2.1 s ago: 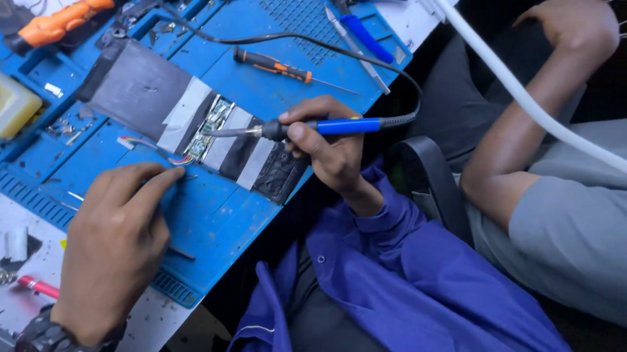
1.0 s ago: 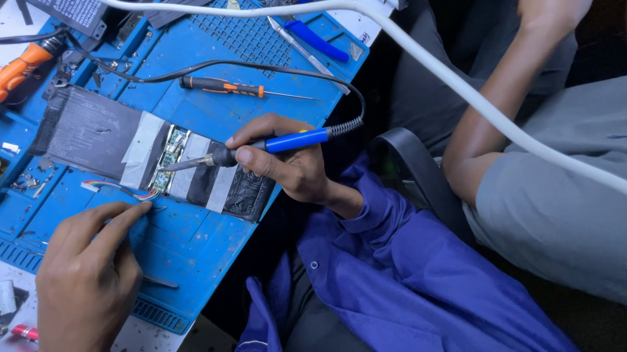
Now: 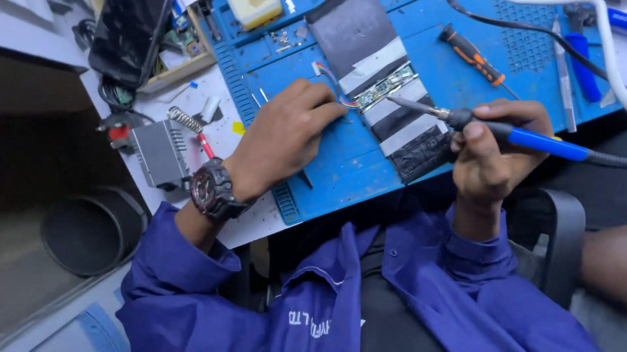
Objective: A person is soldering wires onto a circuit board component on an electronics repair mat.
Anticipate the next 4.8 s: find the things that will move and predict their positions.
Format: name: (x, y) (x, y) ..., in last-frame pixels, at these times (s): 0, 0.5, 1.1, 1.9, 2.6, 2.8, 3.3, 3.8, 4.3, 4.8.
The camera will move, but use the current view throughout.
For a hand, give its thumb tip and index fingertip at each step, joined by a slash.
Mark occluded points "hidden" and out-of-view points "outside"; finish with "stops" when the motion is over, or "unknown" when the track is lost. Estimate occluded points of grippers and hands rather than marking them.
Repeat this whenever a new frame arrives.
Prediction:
blue-handled soldering iron: (510, 135) (462, 142) (453, 142) (455, 125) (451, 131) (446, 132) (438, 167) (445, 182) (464, 157) (453, 154)
left hand: (319, 115)/(341, 109) (325, 119)/(319, 136) (332, 117)/(317, 137) (326, 118)/(317, 142) (335, 108)/(325, 133) (335, 106)/(326, 132) (331, 112)/(324, 135) (335, 112)/(329, 130) (333, 114)/(323, 136) (331, 116)/(322, 135)
right hand: (475, 122)/(487, 112) (430, 126)/(442, 124) (419, 129)/(430, 123) (417, 118)/(426, 111) (412, 121)/(423, 116) (407, 120)/(417, 116) (405, 151)/(417, 143) (416, 171)/(420, 160) (429, 147)/(440, 133) (419, 144)/(426, 134)

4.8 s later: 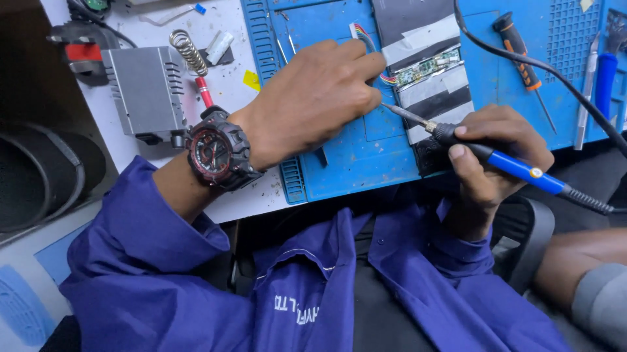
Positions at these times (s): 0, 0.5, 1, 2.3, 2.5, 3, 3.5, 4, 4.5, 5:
blue-handled soldering iron: (491, 157) (483, 158) (490, 161) (495, 162) (489, 164) (478, 168) (481, 169) (476, 168) (490, 148) (496, 141)
left hand: (360, 92)/(346, 112) (360, 89)/(347, 112) (363, 90)/(351, 111) (360, 81)/(365, 91) (370, 79)/(366, 90) (374, 80)/(367, 90) (375, 76)/(364, 90) (376, 75)/(365, 88) (374, 79)/(365, 89) (363, 77)/(363, 97)
right hand: (457, 141)/(463, 131) (448, 142)/(454, 132) (454, 146)/(459, 135) (466, 141)/(482, 138) (462, 142)/(474, 138) (451, 148)/(459, 138) (454, 147)/(461, 140) (450, 147)/(456, 140) (461, 125)/(466, 124) (466, 116)/(473, 122)

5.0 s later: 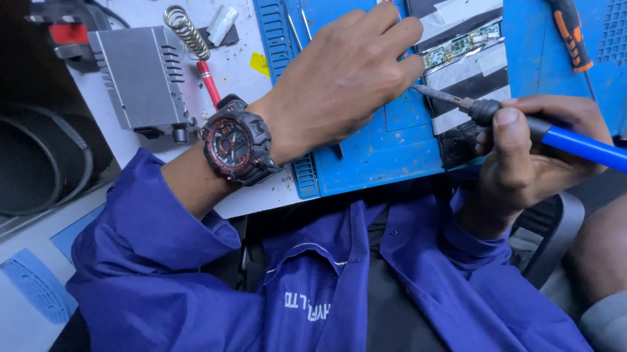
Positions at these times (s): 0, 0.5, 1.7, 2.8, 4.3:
blue-handled soldering iron: (545, 135) (538, 143) (537, 147) (554, 149) (549, 149)
left hand: (387, 57)/(386, 81) (380, 62)/(389, 79) (411, 76)/(406, 75) (413, 92)/(415, 80) (412, 90)/(416, 80)
right hand: (510, 106)/(516, 111) (509, 117)/(509, 115) (510, 128)/(508, 123) (531, 139)/(521, 131) (528, 140)/(521, 135)

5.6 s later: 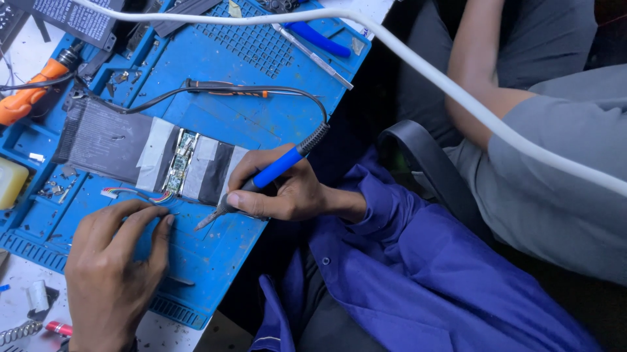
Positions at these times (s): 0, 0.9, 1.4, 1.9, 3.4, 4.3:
blue-handled soldering iron: (256, 181) (257, 181) (257, 182) (256, 184) (253, 180) (246, 189)
left hand: (166, 214)/(162, 211) (166, 215)/(163, 212) (168, 220)/(163, 212) (165, 217)/(162, 213) (135, 231)/(150, 234) (142, 222)/(151, 242)
right hand: (229, 199)/(228, 194) (230, 199)/(229, 194) (231, 200)/(230, 195) (229, 202)/(228, 197) (228, 191)/(227, 172) (224, 201)/(224, 184)

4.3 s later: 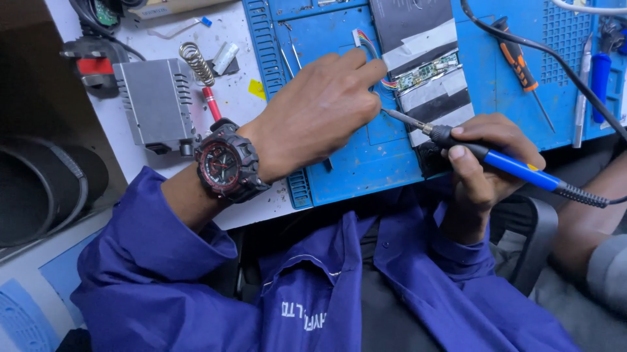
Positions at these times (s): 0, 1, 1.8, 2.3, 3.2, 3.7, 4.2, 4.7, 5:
blue-handled soldering iron: (487, 156) (515, 148) (487, 152) (488, 149) (489, 152) (496, 154) (484, 161) (485, 161) (511, 160)
left hand: (354, 97)/(346, 119) (369, 111)/(386, 102) (354, 98)/(344, 119) (352, 97)/(344, 117) (352, 99)/(341, 123) (351, 96)/(342, 122) (348, 95)/(342, 122) (347, 96)/(342, 122) (359, 91)/(357, 110)
right hand: (455, 147)/(459, 134) (496, 139)/(486, 131) (455, 148)/(461, 129) (459, 144)/(461, 127) (459, 151)/(461, 130) (468, 149)/(469, 132) (464, 144)/(460, 134) (465, 144)/(461, 134) (494, 146)/(495, 141)

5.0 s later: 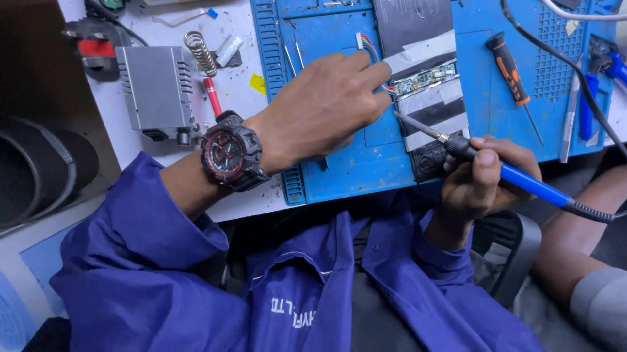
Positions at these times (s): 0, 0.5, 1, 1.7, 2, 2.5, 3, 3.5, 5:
blue-handled soldering iron: (502, 170) (502, 171) (484, 168) stops
left hand: (360, 93)/(356, 112) (366, 93)/(348, 116) (362, 88)/(341, 122) (359, 94)/(342, 123) (360, 95)/(341, 122) (365, 101)/(347, 121) (369, 100)/(352, 122) (366, 95)/(368, 108) (360, 107)/(343, 136)
right hand: (486, 156)/(487, 151) (488, 156)/(486, 150) (466, 152)/(461, 139) (467, 151)/(463, 141) (463, 150)/(458, 139) (463, 146)/(456, 136) (462, 148)/(455, 138) (461, 149)/(455, 138) (466, 149)/(462, 140)

